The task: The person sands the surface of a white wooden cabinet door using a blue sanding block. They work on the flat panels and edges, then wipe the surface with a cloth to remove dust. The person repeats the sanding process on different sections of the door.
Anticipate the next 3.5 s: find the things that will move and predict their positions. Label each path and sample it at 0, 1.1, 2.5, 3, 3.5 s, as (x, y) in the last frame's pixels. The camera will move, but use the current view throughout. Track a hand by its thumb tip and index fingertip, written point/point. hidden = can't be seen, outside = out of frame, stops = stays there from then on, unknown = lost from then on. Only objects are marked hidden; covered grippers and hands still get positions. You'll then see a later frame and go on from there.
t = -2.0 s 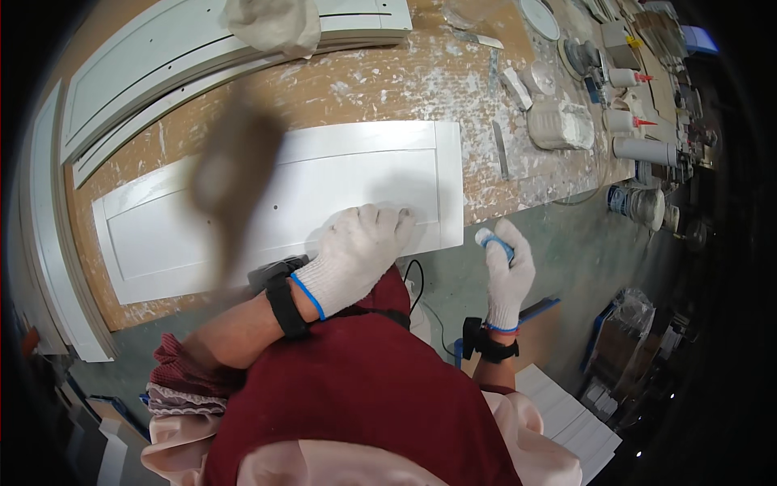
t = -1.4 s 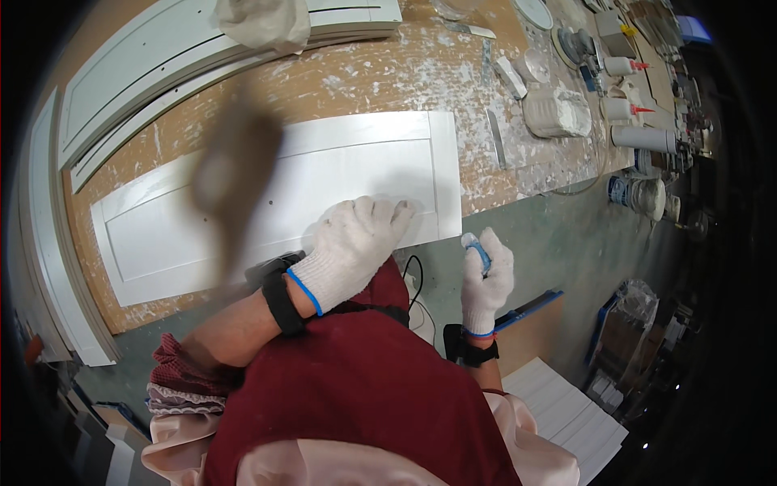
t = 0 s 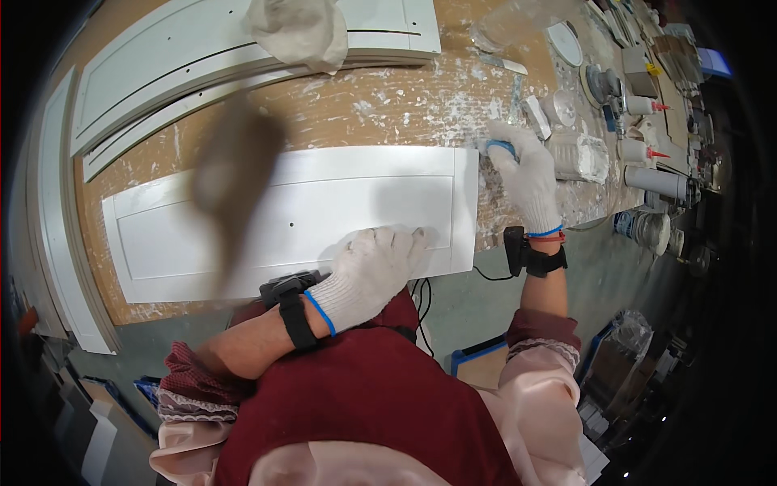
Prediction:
blue sanding block: (499, 148) (443, 133) (439, 137) (478, 197) (475, 179)
right hand: (494, 148)/(495, 127) (439, 134)/(434, 125) (441, 135)/(426, 127) (476, 202)/(476, 174) (469, 188)/(476, 156)

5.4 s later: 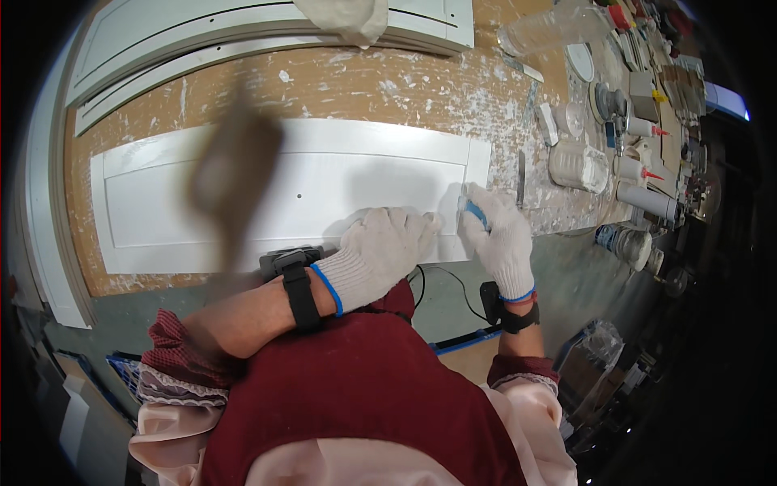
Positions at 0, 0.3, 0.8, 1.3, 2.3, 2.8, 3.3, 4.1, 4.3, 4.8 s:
blue sanding block: (474, 210) (472, 214) (470, 231) (468, 240) (438, 231) (446, 228) (469, 229) (490, 179) (482, 174) (500, 156)
left hand: (401, 244)/(428, 213) (402, 244)/(430, 214) (399, 245)/(429, 215) (398, 245)/(429, 213) (282, 268)/(294, 233) stops
right hand: (467, 215)/(471, 184) (467, 221)/(470, 192) (464, 237)/(467, 208) (464, 246)/(465, 217) (434, 232)/(421, 211) (441, 228)/(429, 207) (464, 229)/(458, 211) (483, 178)/(491, 164) (474, 175)/(482, 163) (492, 152)/(496, 145)

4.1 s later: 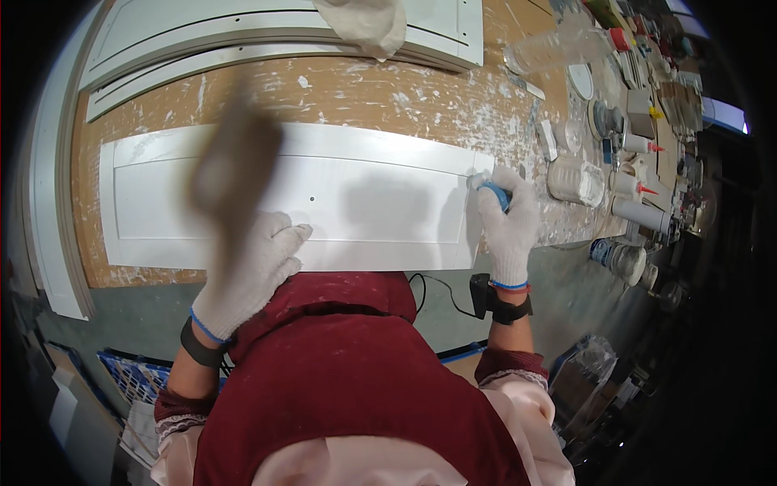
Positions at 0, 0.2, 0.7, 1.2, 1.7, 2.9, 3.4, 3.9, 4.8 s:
blue sanding block: (492, 191) (485, 186) (502, 169) (493, 165) (491, 174) (496, 154) (475, 147) (483, 158) (500, 189)
left hand: (292, 266)/(304, 235) (293, 266)/(305, 234) (293, 267)/(304, 234) (296, 268)/(306, 231) (296, 267)/(306, 230) (297, 267)/(307, 229) (300, 266)/(308, 230) (293, 269)/(300, 233) (267, 224)/(260, 198)
right hand: (486, 190)/(494, 177) (477, 187)/(485, 175) (495, 165)/(499, 159) (487, 165)/(490, 151) (487, 173)/(489, 164) (490, 158)/(499, 142) (468, 151)/(474, 135) (472, 155)/(479, 140) (486, 193)/(490, 178)

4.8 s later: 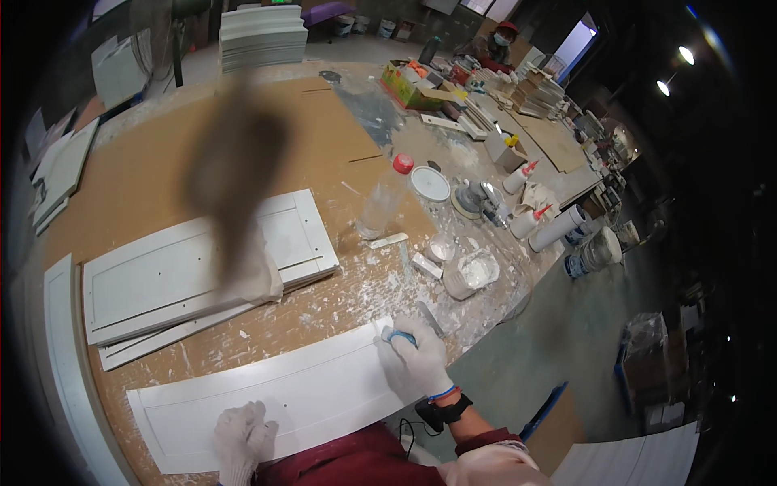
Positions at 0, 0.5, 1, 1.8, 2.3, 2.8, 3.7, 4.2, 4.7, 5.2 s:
white wooden cabinet door: (287, 405) (286, 405) (288, 408) (287, 408) (282, 408) (283, 407) (268, 394) (260, 410) (272, 402) (272, 402)
blue sanding block: (399, 337) (397, 330) (391, 329) (421, 324) (412, 318) (410, 324) stops
beige wiping cloth: (259, 265) (259, 265) (259, 265) (259, 265) (259, 265) (259, 265) (259, 265) (244, 248) (282, 236) (501, 310)
left hand: (268, 428)/(255, 413) (238, 420)/(224, 390) (244, 413)/(226, 385) (238, 398)/(214, 364) (232, 402)/(206, 371) (230, 399)/(209, 372) (259, 378)/(239, 344) (264, 379)/(244, 350) stops
right hand: (394, 344)/(393, 331) (397, 335)/(402, 320) (395, 336)/(398, 323) (426, 327)/(433, 310) (416, 322)/(422, 305) (434, 312)/(438, 301) (427, 305)/(429, 288) (266, 282)/(248, 248) (330, 269)/(322, 245) (536, 254)/(528, 236)

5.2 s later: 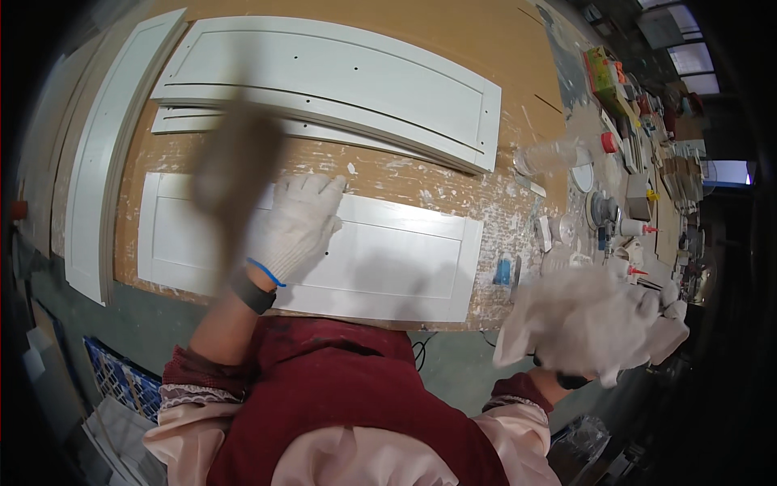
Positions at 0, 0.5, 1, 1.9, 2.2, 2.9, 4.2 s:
beige wiping cloth: (585, 322) (457, 300) (464, 299) (455, 297) (462, 297) (440, 290) (432, 299)
right hand: (648, 305)/(650, 286) (463, 228)/(466, 225) (452, 220)/(458, 218) (440, 218)/(443, 213) (449, 219)/(453, 216) (421, 210)/(434, 209) (416, 213)/(427, 210)

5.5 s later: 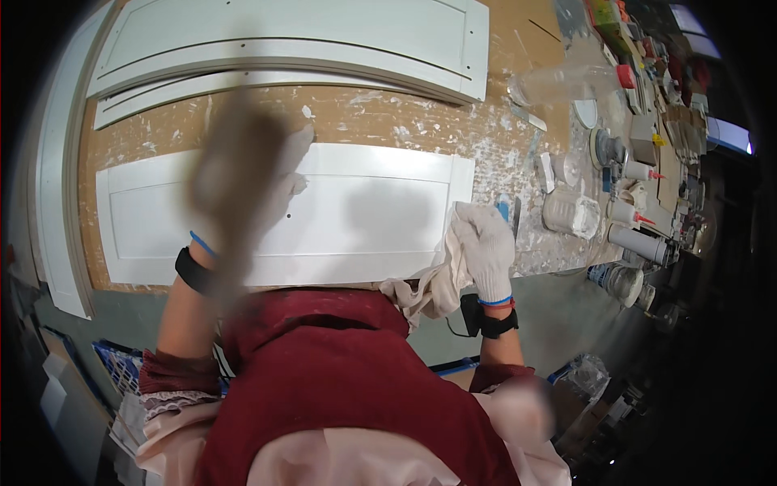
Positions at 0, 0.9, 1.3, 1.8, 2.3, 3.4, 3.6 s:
beige wiping cloth: (439, 278) (443, 284) (442, 262) (442, 262) (441, 258) (452, 287) (447, 278)
left hand: (291, 180)/(299, 136) (289, 182)/(301, 142) (288, 174)/(304, 136) (293, 177)/(308, 138) (294, 176)/(309, 138) (307, 174)/(312, 130) (307, 177)/(310, 134)
right hand: (457, 221)/(461, 205) (457, 225)/(458, 213) (460, 162)/(461, 151) (460, 162)/(461, 154) (459, 152)/(462, 143) (476, 243)/(479, 228) (461, 229)/(465, 213)

